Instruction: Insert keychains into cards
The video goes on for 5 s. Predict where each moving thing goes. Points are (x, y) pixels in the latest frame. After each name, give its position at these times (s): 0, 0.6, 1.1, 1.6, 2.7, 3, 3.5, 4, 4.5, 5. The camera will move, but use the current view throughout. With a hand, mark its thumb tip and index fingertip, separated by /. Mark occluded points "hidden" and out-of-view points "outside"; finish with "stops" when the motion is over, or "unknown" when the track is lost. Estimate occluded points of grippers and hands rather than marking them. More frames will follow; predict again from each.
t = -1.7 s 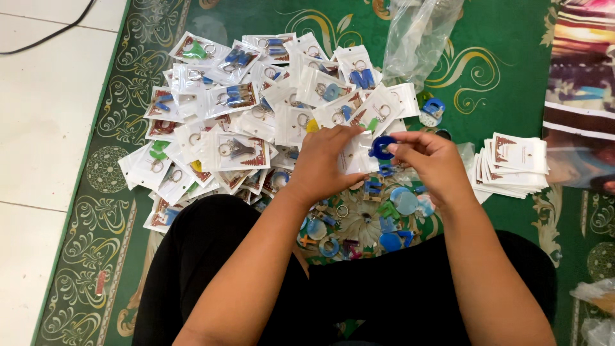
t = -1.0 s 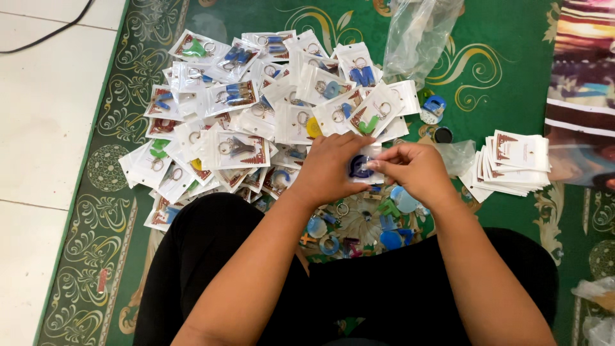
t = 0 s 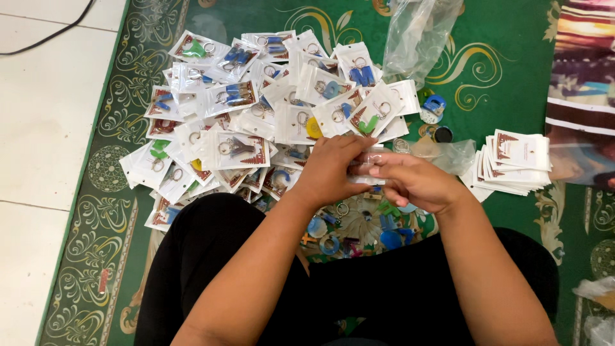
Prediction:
white zip pouch with printed card: (367, 167) (366, 135) (362, 119) (363, 171) (358, 156) (365, 106) stops
dark blue round letter keychain: (356, 168) (347, 131) (351, 128) (359, 181) (354, 168) (359, 105) stops
white zip pouch with printed card: (522, 150) (522, 150) (522, 150) (522, 150) (522, 150) (522, 150) (506, 146) (437, 110) (368, 156) (364, 147)
left hand: (368, 191)/(375, 143) (341, 134)/(335, 120) (345, 135)/(336, 124) (366, 145)/(362, 140) (342, 134)/(345, 137) (322, 125)/(317, 117) (318, 127)/(321, 121) (359, 144)/(361, 133) (348, 149)/(355, 144) (374, 158)/(365, 154)
right hand: (375, 170)/(356, 157) (399, 147)/(375, 129) (394, 134)/(399, 120) (369, 151)/(371, 149) (378, 137)/(384, 146) (405, 119)/(424, 118) (478, 152)/(494, 146) (444, 122)/(442, 123) (409, 156)/(412, 144) (366, 168)/(371, 160)

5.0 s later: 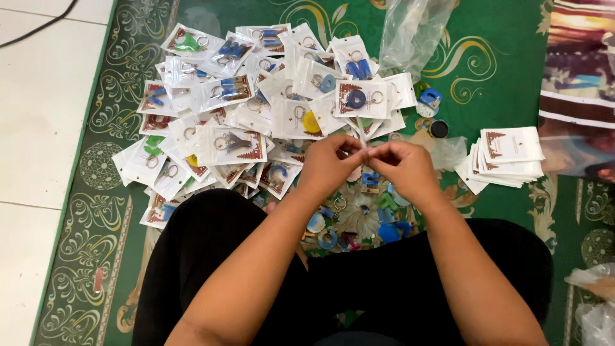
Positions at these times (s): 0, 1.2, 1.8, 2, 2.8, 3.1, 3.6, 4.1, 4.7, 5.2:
white zip pouch with printed card: (362, 140) (362, 148) (367, 154) (355, 133) (345, 128) (357, 138) (363, 150) (370, 158) stops
blue bar-shaped letter keychain: hidden hidden hidden hidden (384, 147) (399, 132) (385, 147) (376, 154) (365, 153) (356, 158)
left hand: (372, 152)/(362, 149) (367, 173)/(359, 123) (376, 179)/(373, 129) (369, 156)/(349, 107) (363, 147)/(342, 105) (368, 159)/(353, 112) (372, 171)/(367, 123) (374, 181)/(374, 133) (375, 182)/(374, 133) (374, 186)/(377, 138)
right hand: (363, 163)/(368, 155) (377, 149)/(376, 141) (387, 156)/(379, 152) (372, 158)/(372, 153) (374, 161)/(377, 144) (394, 144)/(396, 124) (392, 154)/(385, 140) (381, 163)/(378, 149) (388, 157)/(385, 146) (392, 165)/(381, 149)

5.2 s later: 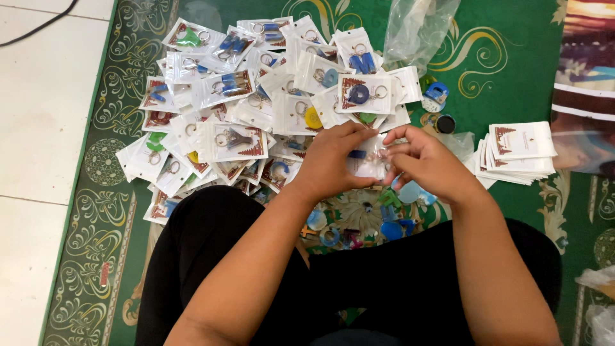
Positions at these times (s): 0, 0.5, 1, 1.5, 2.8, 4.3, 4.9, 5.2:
white zip pouch with printed card: (369, 158) (371, 161) (371, 159) (370, 159) (368, 154) (362, 118) (373, 146) (373, 149)
blue bar-shaped letter keychain: (357, 154) (359, 157) (357, 158) (358, 159) (351, 154) (355, 120) (363, 159) (360, 159)
left hand: (376, 183)/(379, 133) (378, 188)/(379, 137) (374, 184)/(378, 134) (374, 184)/(377, 133) (376, 176)/(375, 130) (346, 127)/(336, 112) (374, 144)/(373, 136) (371, 142)/(368, 140)
right hand: (395, 161)/(384, 145) (391, 162)/(380, 137) (394, 158)/(378, 142) (397, 159)/(386, 135) (393, 151)/(379, 145) (406, 123)/(413, 110) (379, 145)/(387, 140) (379, 151)/(393, 150)

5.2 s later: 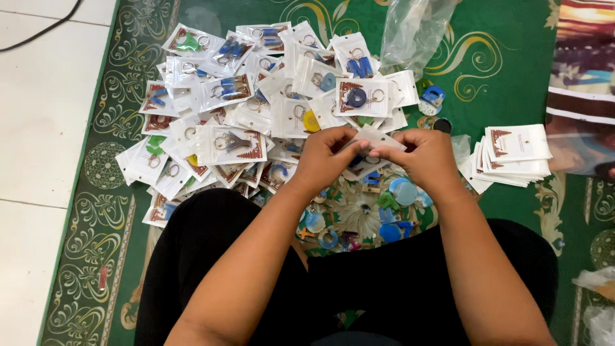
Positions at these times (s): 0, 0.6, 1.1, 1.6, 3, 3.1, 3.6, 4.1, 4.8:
white zip pouch with printed card: (370, 152) (368, 158) (368, 157) (368, 158) (289, 97) stops
blue bar-shaped letter keychain: (357, 161) (359, 165) (360, 166) (359, 166) (298, 101) stops
white zip pouch with printed card: (517, 143) (517, 143) (517, 143) (517, 143) (514, 141) (519, 139) (375, 135) (358, 135) (350, 137)
left hand: (368, 145)/(365, 143) (360, 142)/(359, 142) (357, 138)/(359, 141) (355, 138)/(358, 142) (288, 114)/(265, 102) (288, 111)/(265, 98) (370, 148)/(368, 131) (326, 129)/(333, 124) (370, 153)/(357, 160)
right hand: (377, 154)/(390, 153) (377, 150)/(403, 153) (376, 148)/(408, 152) (377, 147)/(408, 153) (491, 149)/(495, 150) (499, 147)/(500, 148) (364, 159)/(368, 157) (405, 140)/(404, 134) (362, 160)/(367, 155)

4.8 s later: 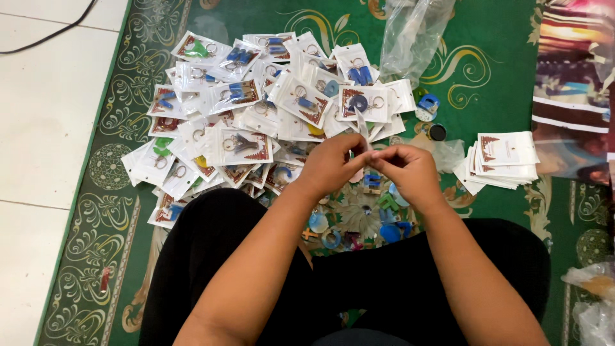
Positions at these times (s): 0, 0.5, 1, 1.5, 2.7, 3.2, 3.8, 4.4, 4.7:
white zip pouch with printed card: (363, 133) (365, 143) (368, 141) (364, 151) (337, 129) (336, 129) (357, 149) (362, 155) (364, 160)
blue and gold letter keychain: hidden hidden hidden hidden (324, 193) (373, 167) (399, 148) (385, 153) (379, 163)
left hand: (377, 151)/(364, 158) (370, 151)/(360, 162) (367, 153)/(352, 165) (368, 176)/(370, 126) (353, 143)/(329, 107) (353, 144)/(329, 109) (366, 171)/(359, 129) (369, 177)/(366, 135) (370, 181)/(370, 137)
right hand: (368, 160)/(372, 155) (371, 154)/(376, 150) (378, 149)/(383, 149) (377, 154)/(376, 146) (325, 199)/(329, 191) (370, 177)/(375, 144) (399, 144)/(411, 137) (392, 151)/(391, 147) (390, 159)/(386, 154)

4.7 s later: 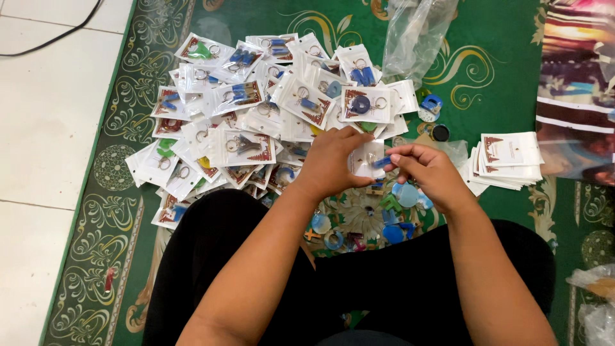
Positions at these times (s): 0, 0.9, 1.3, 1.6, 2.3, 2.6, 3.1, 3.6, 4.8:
white zip pouch with printed card: (366, 160) (370, 165) (370, 166) (373, 169) (375, 128) (378, 130) (364, 109) (381, 163) (377, 156)
blue and gold letter keychain: (381, 162) (365, 170) (361, 172) (358, 169) (370, 128) (371, 132) (359, 116) (378, 171) (370, 164)
left hand: (372, 181)/(372, 137) (373, 189)/(377, 143) (370, 190)/(377, 146) (373, 191)/(380, 149) (357, 136)/(351, 115) (359, 134)/(354, 122) (351, 126)/(348, 124) (380, 156)/(376, 146) (371, 150)/(365, 144)
right hand: (393, 158)/(388, 153) (389, 169)/(385, 161) (395, 173)/(381, 166) (391, 178)/(373, 167) (417, 166)/(393, 136) (415, 171)/(391, 138) (432, 132)/(430, 121) (395, 146)/(396, 143) (388, 154)/(401, 151)

